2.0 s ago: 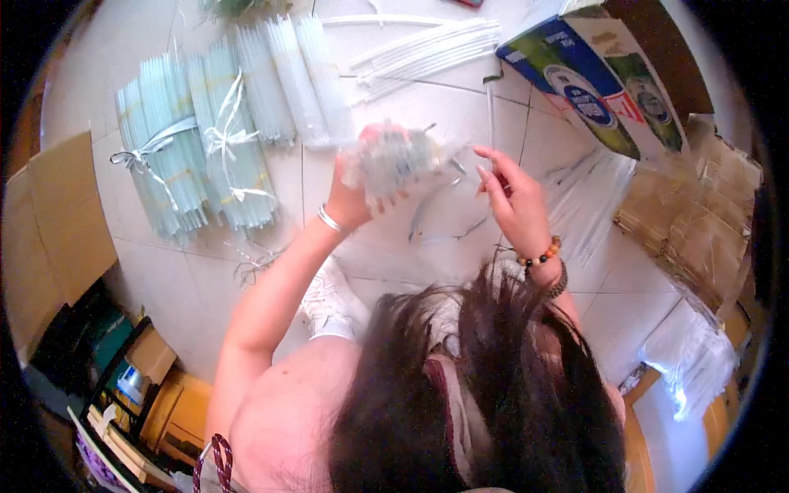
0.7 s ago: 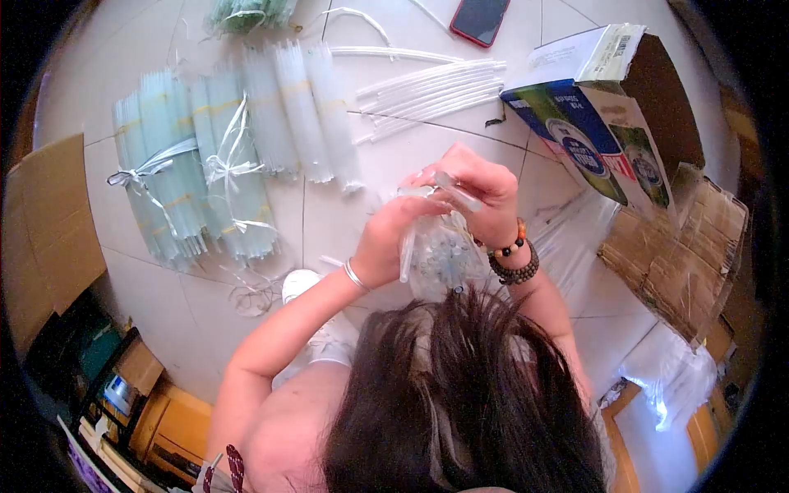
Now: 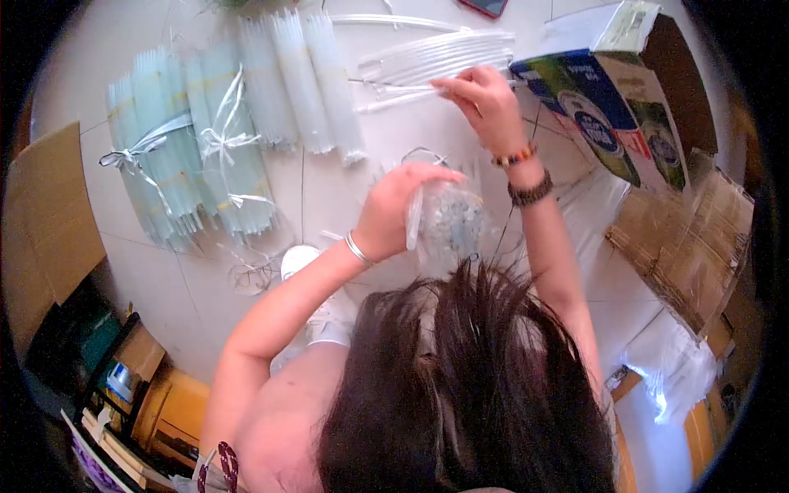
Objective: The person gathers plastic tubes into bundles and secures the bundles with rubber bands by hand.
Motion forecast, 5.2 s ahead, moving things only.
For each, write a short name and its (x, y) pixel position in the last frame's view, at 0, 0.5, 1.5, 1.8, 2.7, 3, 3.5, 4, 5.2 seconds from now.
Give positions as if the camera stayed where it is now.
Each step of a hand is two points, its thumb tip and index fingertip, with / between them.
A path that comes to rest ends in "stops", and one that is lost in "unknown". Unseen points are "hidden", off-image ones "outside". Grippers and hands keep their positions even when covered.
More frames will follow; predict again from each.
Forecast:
large bunch of clear plastic tubes: (449, 222) (448, 221) (442, 213) (439, 203) (446, 220) stops
few clear plastic tubes: (413, 95) (446, 114) stops
right hand: (452, 97)/(439, 82) (492, 187)/(497, 166) (535, 241)/(531, 231) (559, 222)/(556, 214) (492, 213)/(486, 199) (493, 213)/(485, 199) (493, 213)/(484, 198) (486, 221)/(481, 200) (491, 235)/(494, 200)

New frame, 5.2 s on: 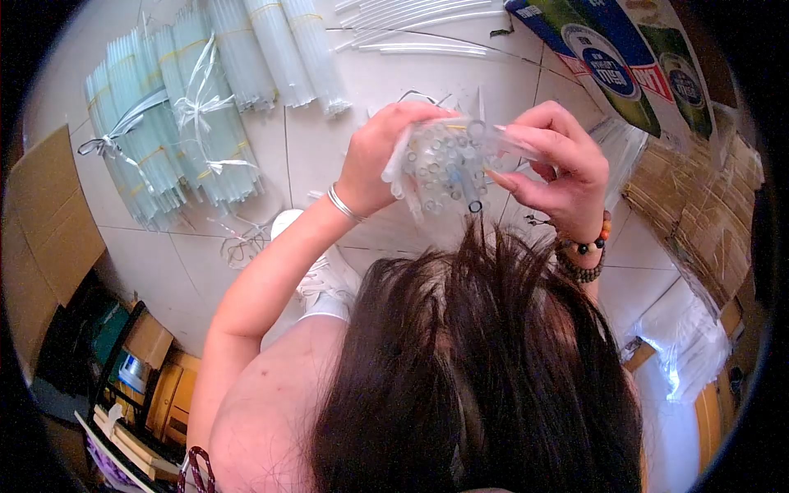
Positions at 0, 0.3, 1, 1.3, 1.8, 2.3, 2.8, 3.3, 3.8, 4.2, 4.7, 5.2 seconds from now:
large bunch of clear plastic tubes: (444, 166) (443, 159) (464, 160) (479, 163) (455, 136) (482, 152) (486, 161) (475, 161) (478, 171) (485, 193) (478, 168) (487, 167)
small bunch of long clear tubes: hidden hidden hidden hidden hidden hidden hidden (662, 84) (513, 118) (487, 164) (643, 129) (567, 274)
left hand: (446, 157)/(443, 118) (440, 157)/(442, 120) (457, 160)/(458, 105) (470, 159)/(469, 118) (477, 155)/(473, 107) (483, 167)/(488, 125) (491, 160)/(490, 115) (479, 176)/(485, 128) (482, 178)/(487, 131) (484, 198)/(497, 134) (484, 180)/(487, 136) (488, 180)/(486, 129)
right hand: (495, 173)/(494, 126) (489, 165)/(490, 122) (490, 125)/(485, 85) (470, 163)/(465, 102) (474, 153)/(465, 114) (537, 149)/(508, 114) (479, 132)/(453, 105) unknown

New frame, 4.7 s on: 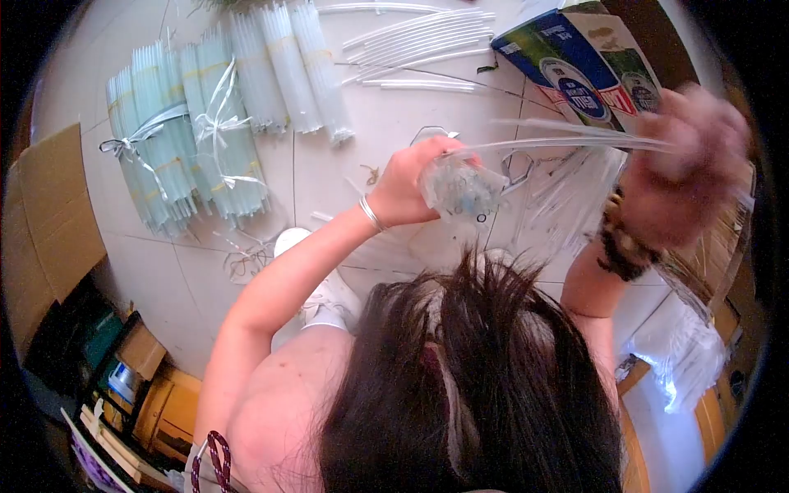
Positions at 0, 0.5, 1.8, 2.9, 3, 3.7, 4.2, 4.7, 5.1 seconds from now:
large bunch of clear plastic tubes: (462, 187) (470, 187) (470, 182) (463, 182) (464, 183) (434, 153) (463, 139) (439, 154) (419, 158)
small bunch of long clear tubes: (586, 138) (532, 259) (557, 231) hidden hidden hidden hidden hidden hidden
left hand: (468, 198)/(470, 160) (471, 198)/(469, 154) (467, 191)/(468, 151) (466, 195)/(463, 149) (467, 195)/(462, 151) (460, 160)/(432, 118) (479, 177)/(460, 95) (452, 159)/(428, 100) (446, 160)/(431, 117)
right hand: (646, 123)/(659, 97) (478, 259)/(486, 218) (597, 298)/(594, 280) (351, 265)/(342, 254) (377, 253)/(367, 242) (418, 187)/(454, 114) (442, 170)/(442, 109) (434, 180)/(433, 114) (478, 173)/(479, 139)

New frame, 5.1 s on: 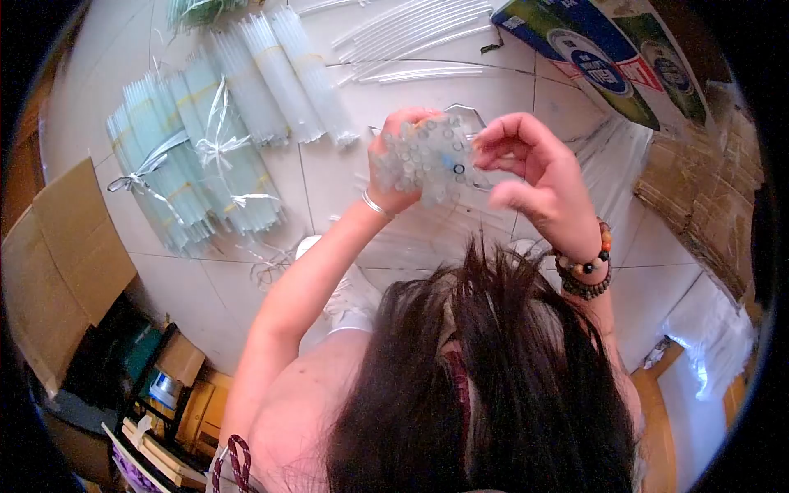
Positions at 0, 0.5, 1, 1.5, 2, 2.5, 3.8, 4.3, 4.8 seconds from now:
large bunch of clear plastic tubes: (425, 158) (444, 170) (436, 172) (440, 162) (434, 159) (433, 162) (429, 164) (428, 171) (433, 174)
pair of clear plastic tubes: hidden hidden hidden hidden (544, 208) (583, 149) (585, 89) (506, 97) (528, 152)
left hand: (456, 156)/(432, 113) (459, 161)/(432, 128) (460, 163)/(439, 130) (464, 156)/(456, 125) (454, 159)/(453, 130) (457, 162)/(454, 132) (457, 159)/(447, 132) stops
right hand: (481, 184)/(482, 139) (487, 189)/(502, 194) (507, 112)/(487, 153) (502, 188)/(497, 168) (525, 200)/(523, 187) (563, 146)/(554, 139) (525, 86)/(517, 87) (466, 97)/(475, 96) (460, 99)/(464, 76)

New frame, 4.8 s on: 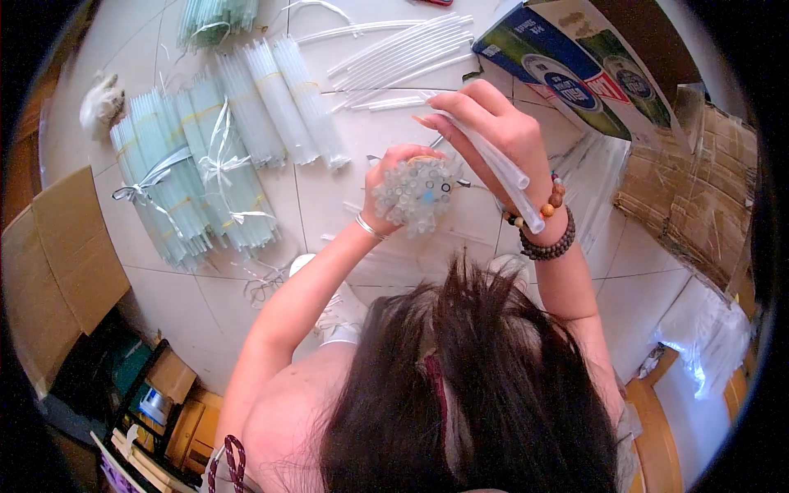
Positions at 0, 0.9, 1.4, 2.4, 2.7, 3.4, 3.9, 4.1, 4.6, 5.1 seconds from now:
large bunch of clear plastic tubes: (417, 192) (420, 194) (437, 196) (435, 201) (456, 214) (482, 224) (443, 209) (440, 209) (446, 212) (460, 216)
rubber-banded bundle of frosted tubes: (312, 102) (312, 102) (312, 102) (295, 101) (312, 147) (327, 173) (323, 102) (317, 101) (309, 103) (309, 103)
pair of clear plastic tubes: (496, 166) (462, 74) (357, 48) (282, 54) (325, 136) (339, 158) (325, 47) (319, 52) (306, 64) (322, 164)
left hand: (439, 184)/(424, 153) (440, 187)/(427, 156) (442, 190)/(430, 162) (424, 186)/(435, 166) (429, 205)/(440, 185) (428, 224)/(440, 209) (432, 197)/(437, 176) (431, 198)/(436, 178) (431, 202)/(439, 178) (433, 189)/(439, 168)
right hand: (437, 124)/(439, 104) (469, 117)/(463, 107) (364, 76)/(362, 76) (271, 109)/(279, 93) (287, 166)/(268, 139) (295, 178)/(276, 158) (297, 125)/(303, 115) (279, 98)/(312, 96) (288, 66)/(291, 81) (301, 163)/(285, 161)

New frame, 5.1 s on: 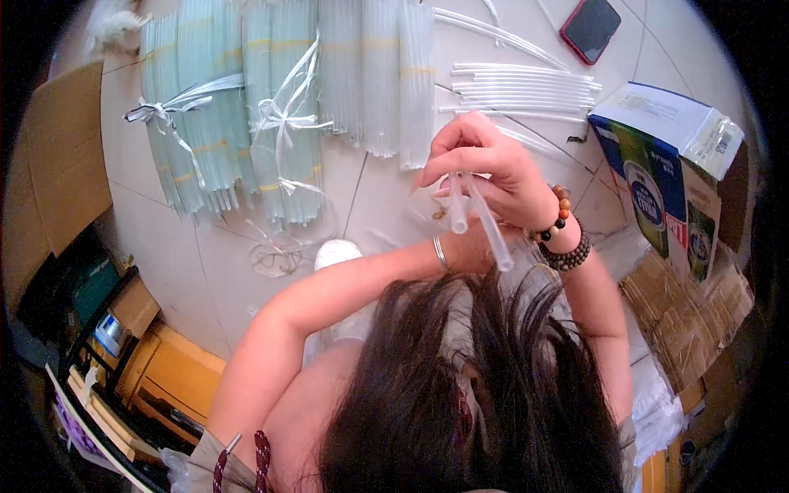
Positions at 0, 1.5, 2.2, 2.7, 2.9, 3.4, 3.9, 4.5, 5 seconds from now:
large bunch of clear plastic tubes: (528, 274) (522, 265) (513, 261) (519, 268) (520, 267) (514, 267) (513, 275) (525, 262) (498, 187)
pair of clear plastic tubes: (475, 212) (561, 138) (599, 287) (598, 275) (603, 280) (586, 251) (580, 267) (545, 96) hidden
left hand: (513, 238)/(525, 221) (528, 249)/(536, 231) (517, 235)/(528, 220) (530, 251)/(539, 229) (529, 250)/(539, 228) (524, 247)/(533, 228) (522, 244)/(534, 227) (528, 244)/(535, 222) (513, 219)/(523, 189)
right hand: (444, 193)/(427, 183) (548, 121)/(548, 119) (570, 262)/(573, 253) (590, 262)/(580, 244) (586, 250)/(578, 239) (566, 228)/(557, 217) (556, 241)/(561, 230) (561, 108)/(560, 100) (559, 248)/(554, 245)

